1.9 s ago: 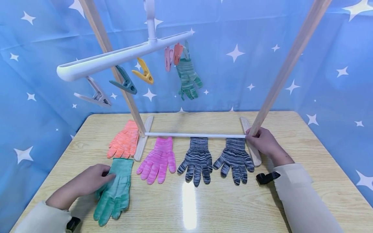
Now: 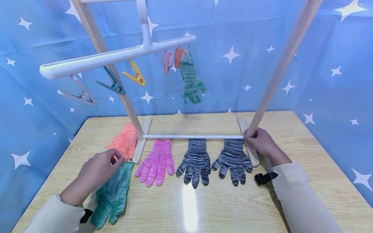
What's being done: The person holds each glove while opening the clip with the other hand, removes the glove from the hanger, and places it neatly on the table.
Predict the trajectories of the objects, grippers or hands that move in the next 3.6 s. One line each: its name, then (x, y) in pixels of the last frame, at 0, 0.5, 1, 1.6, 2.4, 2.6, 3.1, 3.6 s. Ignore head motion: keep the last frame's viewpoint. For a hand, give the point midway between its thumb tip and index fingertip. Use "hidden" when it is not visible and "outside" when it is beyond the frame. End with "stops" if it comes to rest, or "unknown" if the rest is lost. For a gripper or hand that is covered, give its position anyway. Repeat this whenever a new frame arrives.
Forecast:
green knit glove: (192, 83) (192, 83) (192, 83) (192, 83) (192, 83) (192, 83) (192, 83) (218, 92)
mint green clothespin: (189, 56) (189, 56) (189, 56) (189, 56) (189, 56) (189, 56) (189, 56) (216, 62)
left hand: (127, 162) (147, 151) (165, 135) (189, 104) (199, 75) (201, 69) (204, 64) (207, 62)

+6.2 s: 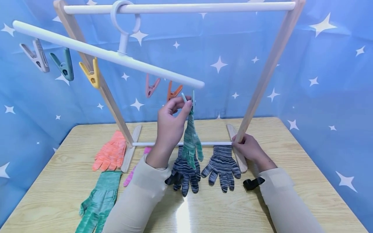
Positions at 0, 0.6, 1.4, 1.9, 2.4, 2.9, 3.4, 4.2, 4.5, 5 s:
right hand: (238, 141) (239, 139) (268, 117) (217, 120) (198, 118) (195, 123) (194, 124) stops

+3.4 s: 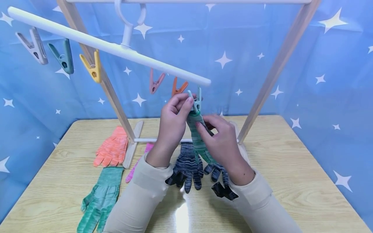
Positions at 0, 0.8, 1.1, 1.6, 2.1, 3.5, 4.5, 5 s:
white plastic clip hanger: (125, 52) (124, 52) (124, 51) (124, 51) (124, 51) (120, 51) (135, 49) (135, 49)
mint green clothespin: (196, 102) (195, 102) (196, 103) (195, 103) (194, 103) (190, 100) (201, 59) (201, 59)

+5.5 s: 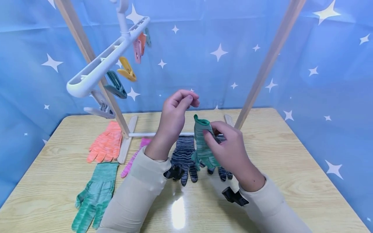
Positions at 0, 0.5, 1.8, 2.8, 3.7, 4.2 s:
green knit glove: (204, 144) (226, 149) (233, 152) (246, 153) (260, 165) (260, 168)
left hand: (199, 97) (200, 105) (124, 101) (131, 112) (131, 113) (131, 115)
right hand: (209, 131) (232, 135) (239, 138) (261, 140) (265, 145) (267, 153)

